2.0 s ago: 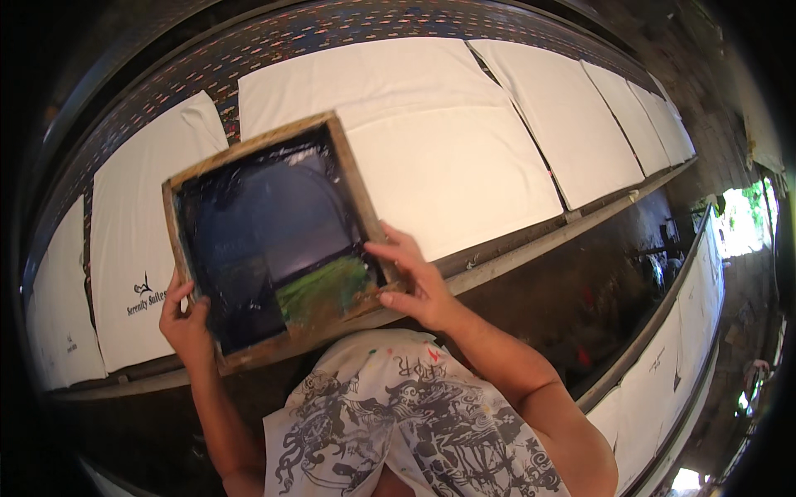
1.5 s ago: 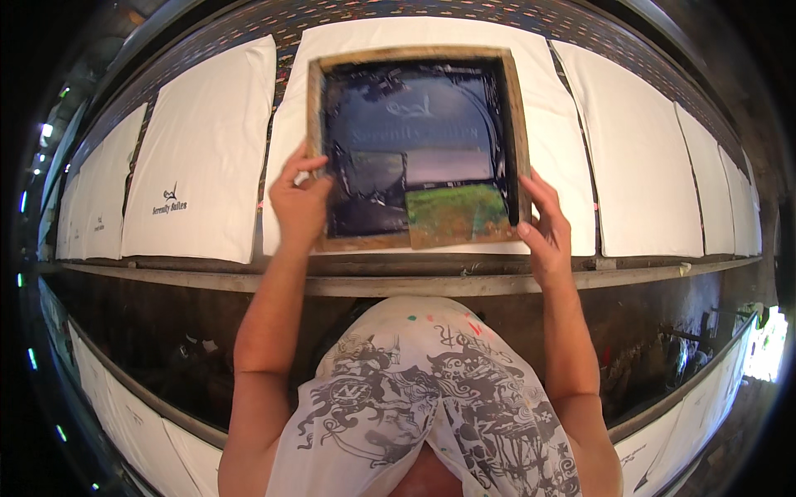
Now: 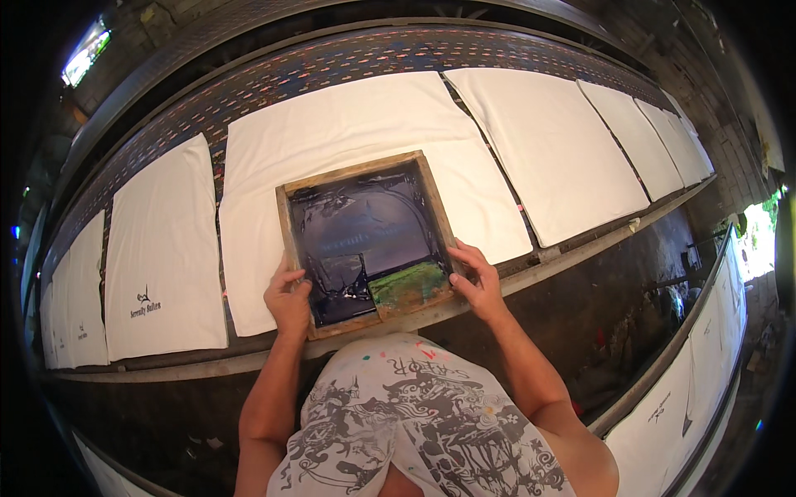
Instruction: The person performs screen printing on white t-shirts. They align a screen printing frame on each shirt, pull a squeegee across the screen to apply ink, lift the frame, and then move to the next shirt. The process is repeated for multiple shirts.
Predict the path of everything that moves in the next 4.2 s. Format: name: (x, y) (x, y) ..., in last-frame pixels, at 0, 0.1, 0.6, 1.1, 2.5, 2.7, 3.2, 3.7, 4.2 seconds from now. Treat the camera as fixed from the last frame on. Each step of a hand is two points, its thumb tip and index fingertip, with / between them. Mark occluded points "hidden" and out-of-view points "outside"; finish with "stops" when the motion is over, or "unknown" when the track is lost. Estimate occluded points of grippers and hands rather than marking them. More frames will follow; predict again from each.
green wooden squeegee: (408, 288) (409, 287) (415, 285) (417, 286) (401, 279) (399, 276) (409, 283) (351, 244) (345, 218)
left hand: (307, 283)/(303, 271) (307, 284)/(303, 272) (313, 279)/(310, 269) (316, 280)/(313, 271) (295, 273)/(291, 229) (294, 273)/(289, 236) (296, 279)/(292, 239) (296, 277)/(292, 240) (299, 272)/(297, 238)
right hand: (450, 279)/(450, 249) (450, 278)/(450, 248) (460, 270)/(456, 243) (461, 268)/(458, 243) (432, 292)/(408, 276) (431, 282)/(404, 267) (436, 295)/(408, 281) (381, 255)/(350, 242) (371, 218)/(347, 212)

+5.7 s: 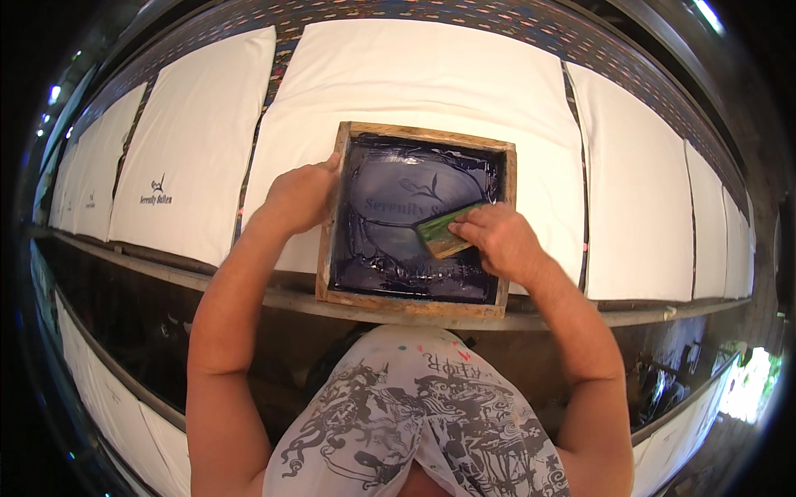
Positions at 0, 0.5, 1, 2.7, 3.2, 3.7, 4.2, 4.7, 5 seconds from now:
green wooden squeegee: (450, 231) (428, 238) (394, 229) (386, 199) (455, 242) (428, 228) (397, 230) (403, 170) (382, 192)
left hand: (317, 199)/(333, 157) (328, 202)/(338, 166) (329, 198)/(335, 189) (339, 194)/(340, 188) (320, 204)/(332, 157) (328, 206)/(336, 159) (330, 195)/(333, 181) (332, 195)/(336, 172) (330, 196)/(336, 167)
right hand: (479, 241)/(456, 229) (456, 244)/(429, 234) (421, 251)/(391, 225) (423, 195)/(392, 193) (488, 257)/(461, 240) (459, 232)/(433, 220) (425, 245)/(394, 222) (434, 181)/(410, 168) (416, 187)/(388, 182)

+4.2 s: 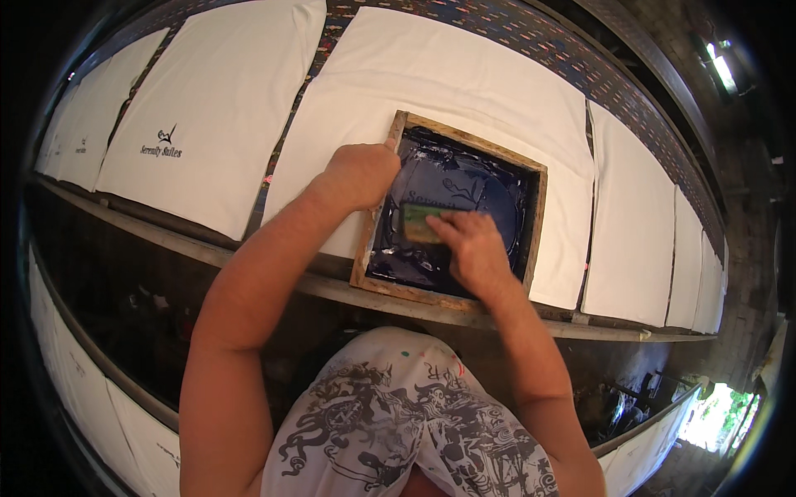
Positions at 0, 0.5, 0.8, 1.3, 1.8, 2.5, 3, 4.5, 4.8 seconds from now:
green wooden squeegee: (435, 225) (449, 169) (427, 186) (486, 230) (474, 256) (432, 239) (450, 160) (458, 210) (446, 173)
left hand: (371, 179)/(375, 166) (373, 179)/(379, 157) (371, 179)/(381, 153) (356, 182)/(370, 161) (361, 189)/(380, 141) (374, 180)/(385, 157) (376, 173)/(379, 164) (371, 199)/(381, 179) (371, 203)/(385, 180)
right hand: (459, 243)/(434, 217) (477, 185)/(456, 169) (459, 188)/(435, 177) (514, 245)/(494, 230) (499, 265)/(478, 248) (456, 260)/(430, 232) (474, 172)/(457, 161) (489, 222)/(465, 205) (469, 189)/(448, 170)

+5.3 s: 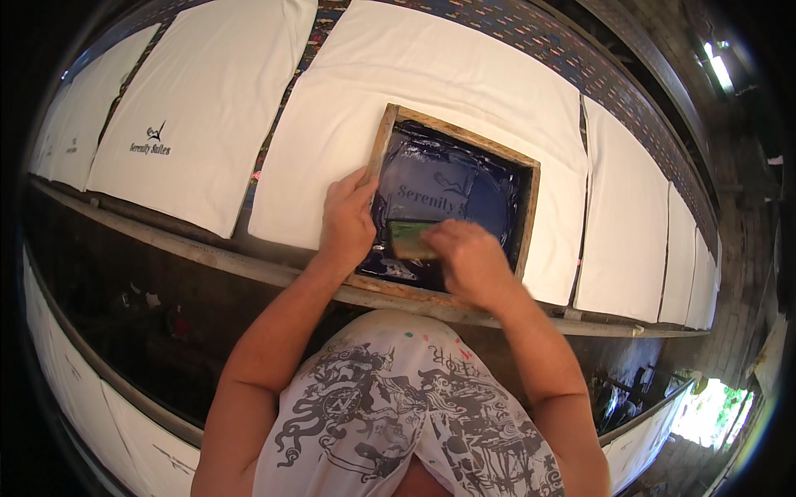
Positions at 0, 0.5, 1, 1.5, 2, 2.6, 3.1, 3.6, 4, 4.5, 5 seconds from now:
green wooden squeegee: (420, 240) (422, 180) (475, 222) (464, 262) (460, 258) (424, 214) (470, 185) (450, 177) (426, 194) (477, 232) (460, 275)
left hand: (360, 202)/(375, 177) (356, 210)/(372, 180) (348, 208)/(367, 181) (355, 202)/(369, 179) (369, 194)/(371, 172) (366, 200)/(368, 177) (361, 200)/(365, 176) (361, 200)/(365, 176) (359, 199)/(363, 176) (350, 197)/(355, 175) (358, 193)/(363, 171)
right hand: (450, 256)/(427, 234) (453, 181)/(429, 172) (499, 233)/(476, 221) (486, 285)/(468, 260) (485, 266)/(465, 246) (449, 235)/(428, 208) (491, 205)/(471, 180) (478, 196)/(454, 175) (458, 197)/(433, 189) (502, 247)/(481, 230) (475, 299)/(464, 271)

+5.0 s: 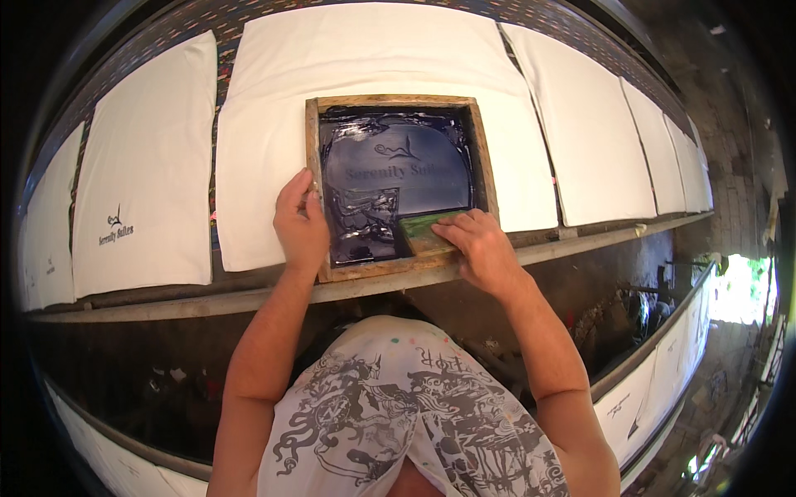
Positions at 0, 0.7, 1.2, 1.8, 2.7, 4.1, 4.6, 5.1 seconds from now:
white fabric piece: (585, 124) (585, 124) (585, 124) (585, 124) (576, 144) (586, 100) (567, 122) (569, 134)
left hand: (311, 194)/(308, 173) (353, 195)/(362, 174) (556, 240)/(565, 233) (579, 213)/(581, 204) (537, 217)/(515, 214) (594, 109)/(580, 96) (546, 166)/(532, 158) (533, 188)/(521, 183)
right hand: (460, 252)/(438, 228) (496, 284)/(497, 271) (582, 308)/(588, 309) (618, 269)/(623, 268) (641, 207)/(644, 207) (668, 153)/(662, 144) (634, 178)/(628, 172) (641, 191)/(635, 188)

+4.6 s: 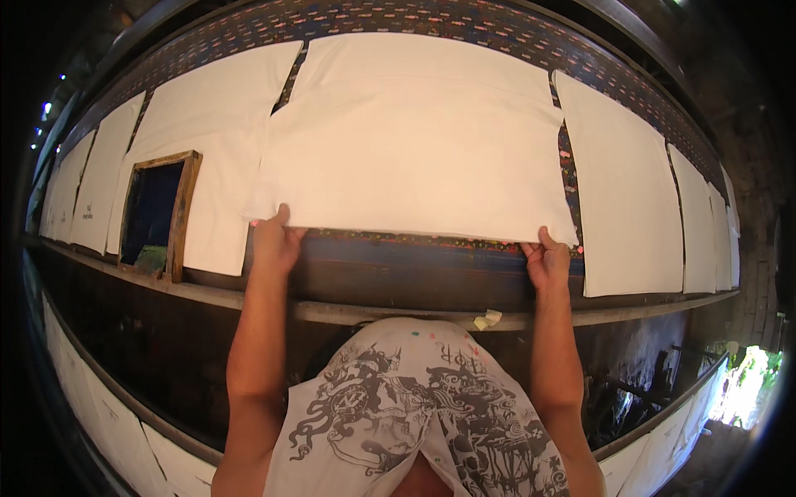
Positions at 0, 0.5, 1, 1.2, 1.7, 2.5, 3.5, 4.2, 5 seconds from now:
white fabric piece: (417, 139) (414, 157) (412, 166) (412, 174) (413, 176) (414, 182) (424, 166) (428, 164) (433, 169)
left hand: (283, 203)/(285, 193) (271, 228)/(272, 222) (251, 231)/(235, 213) (259, 249)/(241, 228) (254, 246)/(234, 219) (263, 268)/(247, 238) (397, 286)/(405, 273) (395, 292)/(401, 280) (399, 280)/(394, 231)
right hand: (543, 225)/(539, 216) (564, 250)/(560, 244) (583, 247)/(598, 231) (572, 265)/(589, 248) (578, 270)/(584, 248) (565, 281)/(569, 260) (559, 275)/(562, 251) (563, 278)/(565, 255) (558, 229)/(559, 210)

